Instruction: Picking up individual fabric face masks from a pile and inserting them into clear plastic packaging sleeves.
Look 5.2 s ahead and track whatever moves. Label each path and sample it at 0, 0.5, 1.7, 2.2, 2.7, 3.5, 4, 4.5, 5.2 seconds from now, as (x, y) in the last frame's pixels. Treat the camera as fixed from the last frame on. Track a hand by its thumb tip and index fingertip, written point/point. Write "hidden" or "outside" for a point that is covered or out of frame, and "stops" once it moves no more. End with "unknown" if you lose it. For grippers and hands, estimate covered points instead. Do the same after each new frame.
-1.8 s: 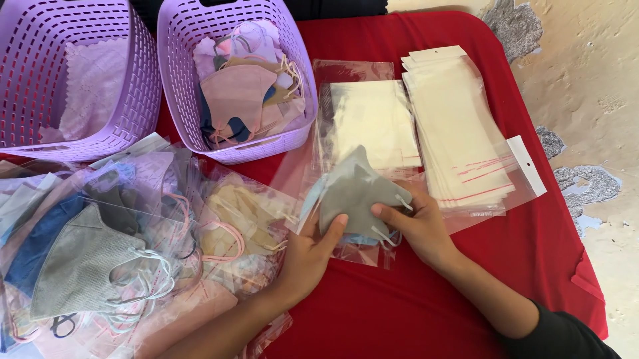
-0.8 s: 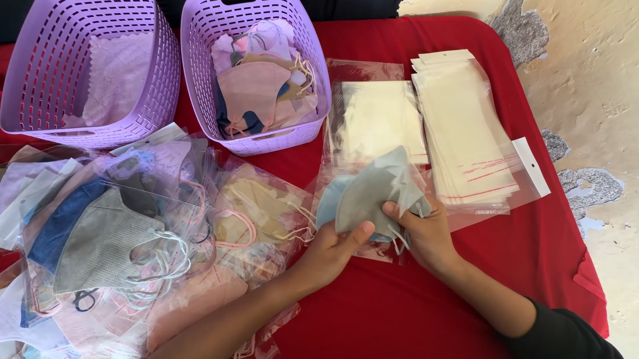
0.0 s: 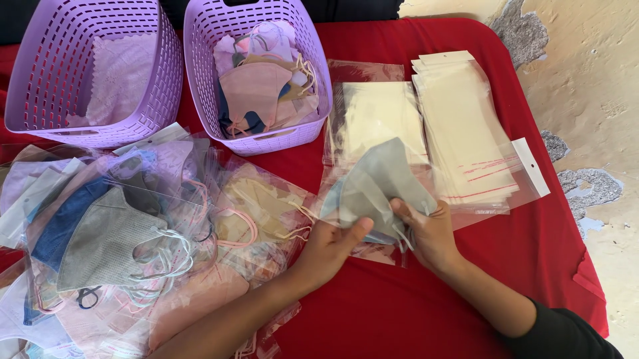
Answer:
grey fabric face mask: (382, 187) (380, 185) (202, 222) (105, 209) stops
clear plastic sleeve: (381, 186) (386, 186) (202, 228) (105, 214) stops
pink fabric face mask: (253, 91) (253, 91) (253, 91) (253, 91) (253, 91) (253, 91) (272, 94) (271, 74) (329, 232)
pile of packaged masks: (150, 247) (150, 247) (150, 247) (150, 247) (136, 266) (96, 270) stops
left hand: (382, 231)/(385, 213) (326, 187)/(331, 159) (194, 201)/(188, 173) (292, 246)/(284, 207) (280, 249)/(295, 215) (248, 204)/(260, 191) (258, 78)/(268, 68) (248, 53)/(251, 38) (309, 213)/(326, 213)
right hand: (390, 203)/(393, 194) (390, 193)/(392, 176) (369, 230)/(359, 219) (360, 234)/(348, 223) (359, 234)/(348, 221) (358, 234)/(348, 221) (358, 234)/(349, 220) (374, 223)/(360, 214) (411, 161)/(406, 154)

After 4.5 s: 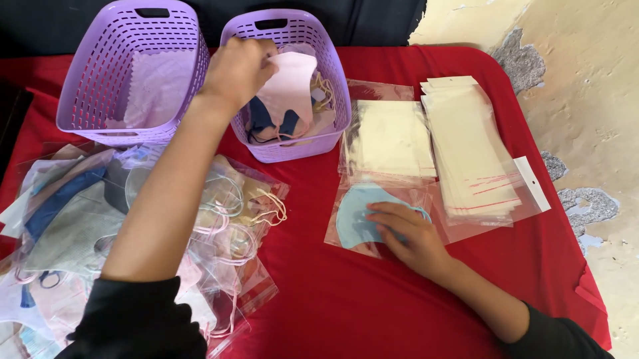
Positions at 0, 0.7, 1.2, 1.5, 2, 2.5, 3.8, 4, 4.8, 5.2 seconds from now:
pink fabric face mask: (289, 88) (339, 232) (361, 217) (359, 203) (412, 175) (384, 208) (392, 200) (390, 198) (368, 222) (355, 219)
clear plastic sleeve: hidden (386, 157) (365, 200) (350, 198) (299, 146) (332, 191) (322, 188) (362, 183) (351, 199) (346, 196)
left hand: (270, 68)/(274, 56) (322, 212)/(338, 213) (345, 199)/(349, 196) (351, 200)/(353, 203) (304, 169)/(315, 160) (364, 226)/(367, 205) (333, 191)/(324, 152) (338, 197)/(351, 184) (348, 220)/(348, 194) (344, 216)/(344, 195)
right hand: (381, 227)/(368, 218) (416, 171)/(411, 164) (421, 203)/(420, 174) (376, 213)/(377, 206) (438, 190)/(443, 184) (401, 204)/(403, 196) (403, 200)/(416, 188) (403, 194)/(418, 182) (381, 216)/(381, 206) (376, 216)/(376, 203)

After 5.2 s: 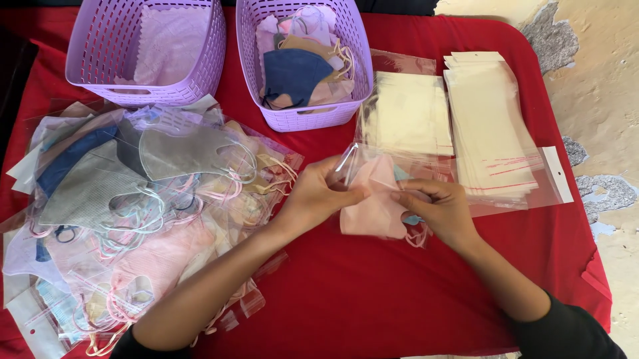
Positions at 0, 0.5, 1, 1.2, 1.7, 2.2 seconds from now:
pink fabric face mask: (374, 199) (382, 185) (370, 182) (369, 177) (367, 179) (232, 153)
clear plastic sleeve: (365, 176) (354, 164) (383, 182) (374, 174) (378, 177) (245, 151)
left hand: (364, 196)/(364, 174) (358, 182)/(352, 147) (365, 180)/(364, 142) (361, 177)/(366, 152) (359, 178)/(362, 159) (220, 146)/(206, 119)
right hand: (394, 198)/(395, 185) (404, 180)/(405, 163) (388, 175)/(376, 159) (381, 175)/(382, 162) (383, 177)/(378, 167) (385, 220)/(376, 201)

